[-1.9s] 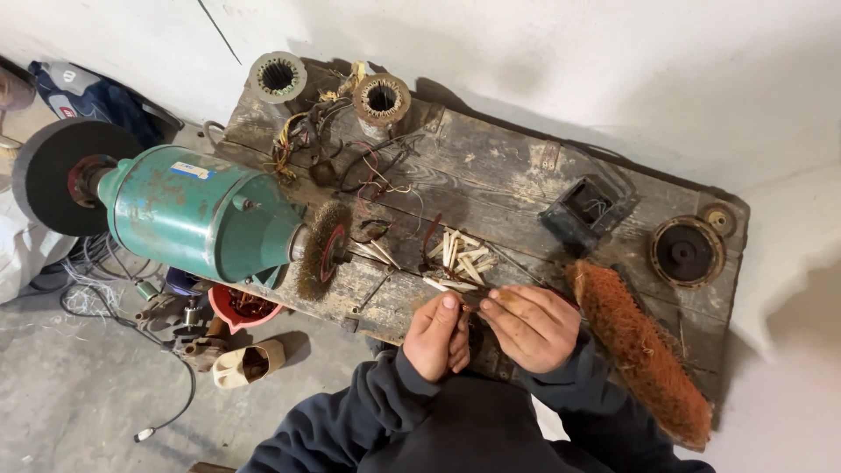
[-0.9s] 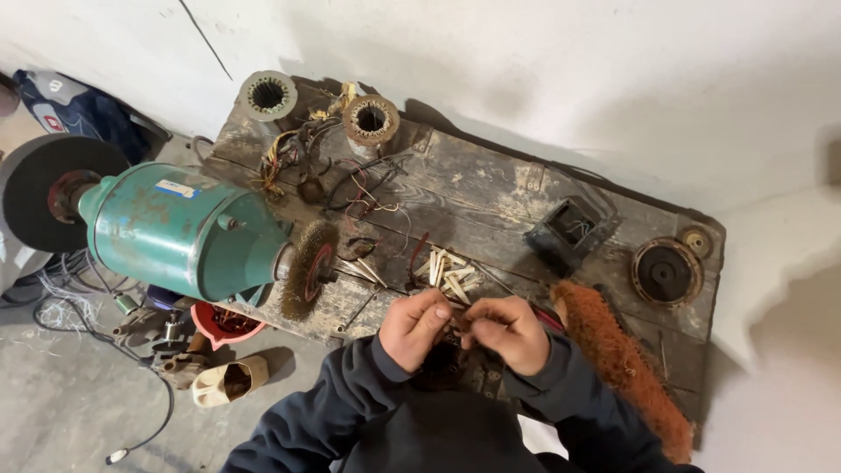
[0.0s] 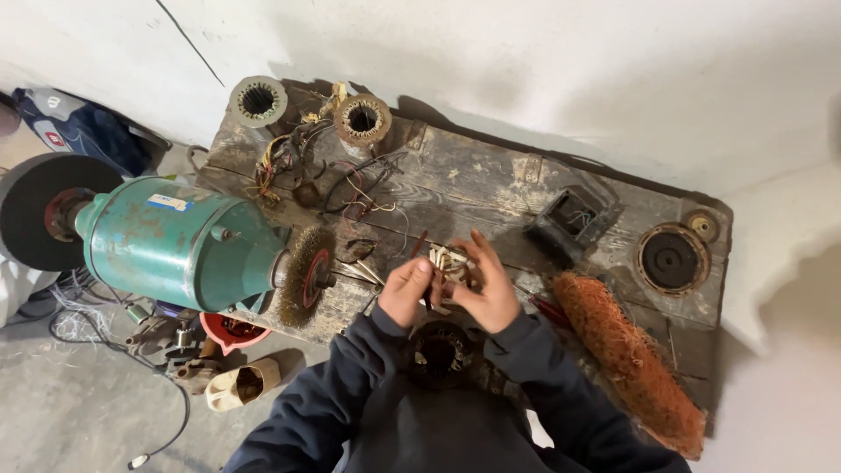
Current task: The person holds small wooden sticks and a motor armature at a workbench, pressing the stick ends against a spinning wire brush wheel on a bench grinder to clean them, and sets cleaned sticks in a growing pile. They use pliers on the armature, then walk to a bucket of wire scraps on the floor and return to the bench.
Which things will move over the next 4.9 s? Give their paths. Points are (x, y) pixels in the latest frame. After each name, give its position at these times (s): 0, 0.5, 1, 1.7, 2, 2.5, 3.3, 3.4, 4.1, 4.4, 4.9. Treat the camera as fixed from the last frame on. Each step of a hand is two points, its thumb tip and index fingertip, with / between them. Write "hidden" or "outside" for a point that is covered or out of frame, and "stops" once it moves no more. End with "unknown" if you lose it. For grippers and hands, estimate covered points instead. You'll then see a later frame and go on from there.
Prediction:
small copper wire bundle: (435, 292) (451, 297) (443, 336) (470, 376) (378, 384) (245, 362) hidden hidden hidden hidden hidden
bent reddish copper wire bundle: (419, 246) (419, 246) (419, 246) (419, 246) (419, 246) (419, 246) (419, 246) (419, 246) (419, 246) (428, 267) (445, 279)
dark slotted motor stator: (440, 352) (440, 352) (440, 352) (440, 352) (440, 352) (440, 352) (440, 352) (440, 352) (458, 352) (446, 351) (446, 351)
cream stick-like insulation strip: hidden hidden hidden hidden hidden hidden hidden hidden hidden (427, 327) (420, 290)
left hand: (423, 264)/(437, 284) (436, 282)/(443, 284) (418, 345)/(436, 361) (443, 396)/(450, 409) (355, 393)/(374, 393) (257, 372)/(254, 377) (355, 396)/(356, 390) (366, 396)/(364, 385) (438, 364)/(439, 351) (418, 338)/(418, 329) (410, 306)/(409, 284)
right hand: (453, 284)/(461, 242) (480, 290)/(458, 299) (461, 338)/(456, 324) (493, 383)/(484, 360) (500, 293)/(501, 276) (534, 318)/(534, 294) (509, 335)/(512, 314) (504, 329)/(503, 310) (469, 342)/(476, 330) (470, 302)/(478, 290) (459, 294)/(467, 279)

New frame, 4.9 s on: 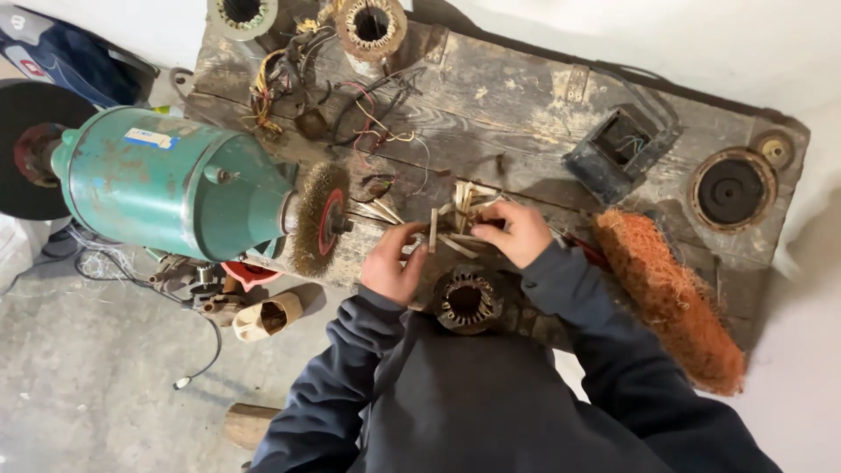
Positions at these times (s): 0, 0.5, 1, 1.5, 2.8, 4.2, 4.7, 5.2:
bent reddish copper wire bundle: (460, 217) (488, 265) (473, 260) (467, 258) (454, 290) (463, 344) (466, 345) (454, 348)
left hand: (424, 247)/(421, 224) (465, 263)/(462, 228) (462, 270)/(457, 256) (448, 267)/(447, 253) (448, 289)/(448, 247) (464, 359)/(458, 324) (469, 369)/(465, 335) (438, 346)/(451, 323)
right hand: (476, 232)/(484, 216) (520, 266)/(513, 257) (479, 264)/(488, 250) (518, 211)/(504, 181) (477, 292)/(457, 281) (483, 356)/(494, 376) (469, 347)/(501, 340) (467, 362)/(458, 365)

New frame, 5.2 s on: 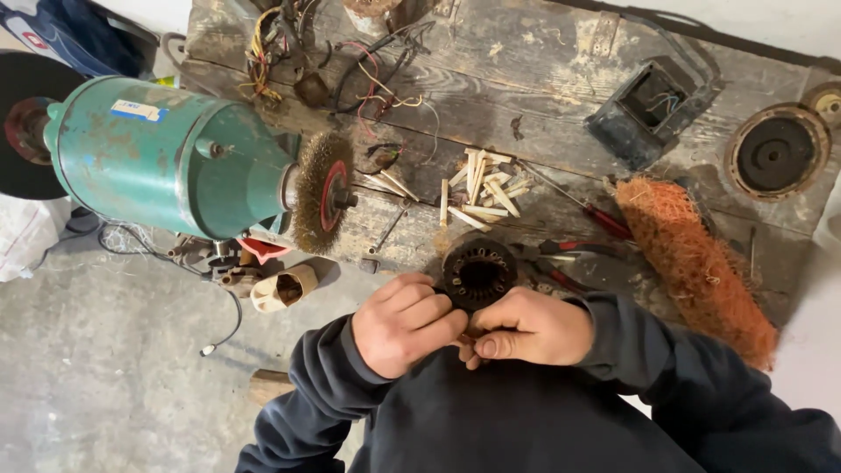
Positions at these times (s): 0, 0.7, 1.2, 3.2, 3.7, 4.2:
bent reddish copper wire bundle: (467, 335) (469, 309) (461, 316) hidden hidden hidden
left hand: (448, 336)/(461, 313) (443, 319)/(451, 292) (443, 313)/(452, 296) unknown
right hand: (479, 351)/(471, 352) (502, 287)/(505, 274) (497, 350)/(488, 315) unknown

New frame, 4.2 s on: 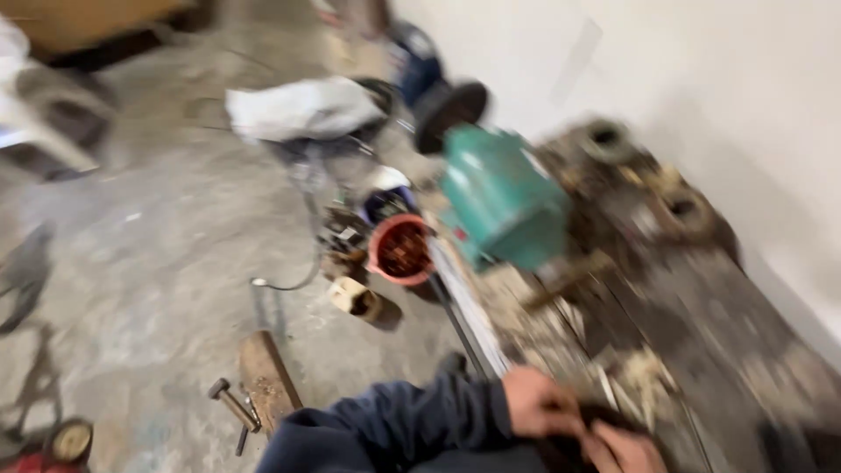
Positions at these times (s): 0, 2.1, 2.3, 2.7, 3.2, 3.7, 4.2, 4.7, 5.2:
bent reddish copper wire bundle: hidden hidden hidden (610, 371) (622, 384) (585, 385) (416, 308) hidden hidden
dark slotted motor stator: (599, 423) (599, 423) (599, 423) (599, 423) (599, 423) (599, 423) (585, 404) (575, 390) (573, 406)
left hand: (575, 431)/(574, 425) (572, 380)/(585, 375) (588, 401)/(593, 406) (588, 365)/(601, 387) (597, 369)/(591, 404) (580, 385)/(594, 387) (408, 317)/(417, 312) (359, 232)/(351, 232) (470, 383)/(470, 377)
right hand: (587, 449)/(592, 457) (613, 334)/(590, 343) (670, 375)/(652, 373) (643, 405)/(643, 380) (669, 409)/(644, 391) (608, 386)/(597, 394) (522, 364)/(531, 330) (546, 413)/(554, 398) (642, 471)/(650, 468)

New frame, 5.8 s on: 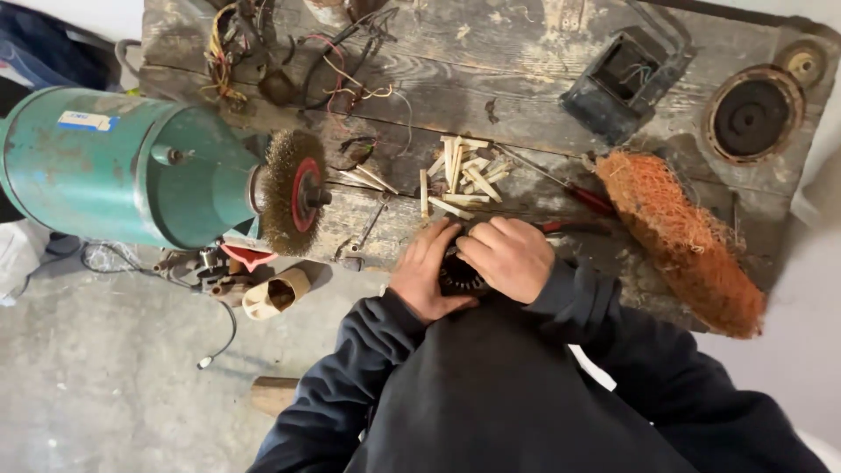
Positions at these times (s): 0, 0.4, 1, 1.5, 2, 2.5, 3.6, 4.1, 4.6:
dark slotted motor stator: (461, 268) (456, 262) (462, 265) (461, 269) (473, 262) (493, 246) (505, 242) (516, 246) (485, 259)
curved copper wire coil: hidden hidden hidden hidden hidden hidden (492, 233) (501, 236) (507, 216)
left hand: (471, 300)/(455, 224) (470, 297)/(454, 222) (475, 300)/(451, 213) (471, 304)/(455, 219) (477, 301)/(459, 218) (485, 286)/(464, 201) (496, 283)/(475, 206) (499, 288)/(492, 212) (475, 294)/(457, 217)
right hand: (466, 258)/(466, 245) (470, 263)/(459, 246) (448, 267)/(456, 242) (448, 258)/(465, 257) (438, 271)/(465, 246) (451, 250)/(473, 231) (500, 234)/(511, 235) (505, 240)/(526, 241) (591, 218)/(571, 221)

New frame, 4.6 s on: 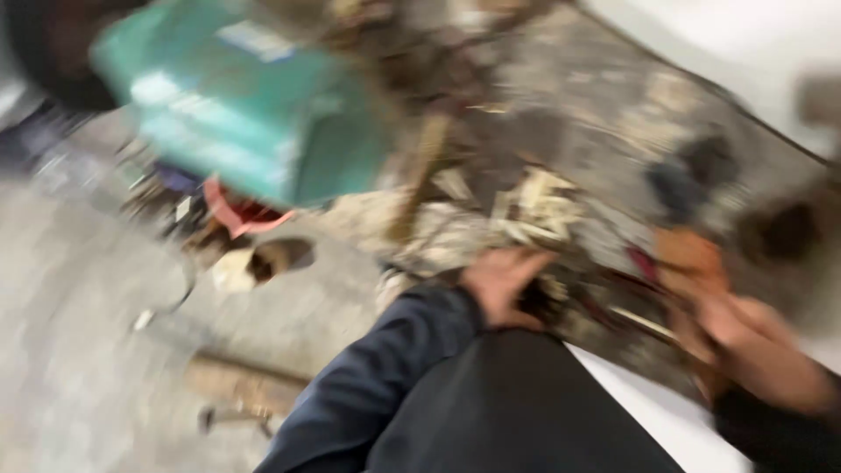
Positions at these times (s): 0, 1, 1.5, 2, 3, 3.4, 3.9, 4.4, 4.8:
curved copper wire coil: (599, 269) (682, 225) (682, 233) (666, 203) (621, 162) (623, 190) (649, 211) (650, 192) (623, 191)
left hand: (539, 329)/(553, 251) (640, 235)/(643, 215) (649, 254)/(646, 231) (627, 232)/(631, 232) (573, 177)/(581, 198) (579, 193)/(589, 214) (613, 214)/(618, 222) (609, 196)/(622, 205) (591, 191)/(603, 199)
right hand: (671, 302)/(643, 295) (687, 254)/(686, 224) (698, 254)/(691, 229) (699, 254)/(671, 233) (680, 239)/(653, 224) (662, 237)/(621, 227) (675, 282)/(630, 271) (698, 259)/(659, 230) (660, 242)/(629, 217)

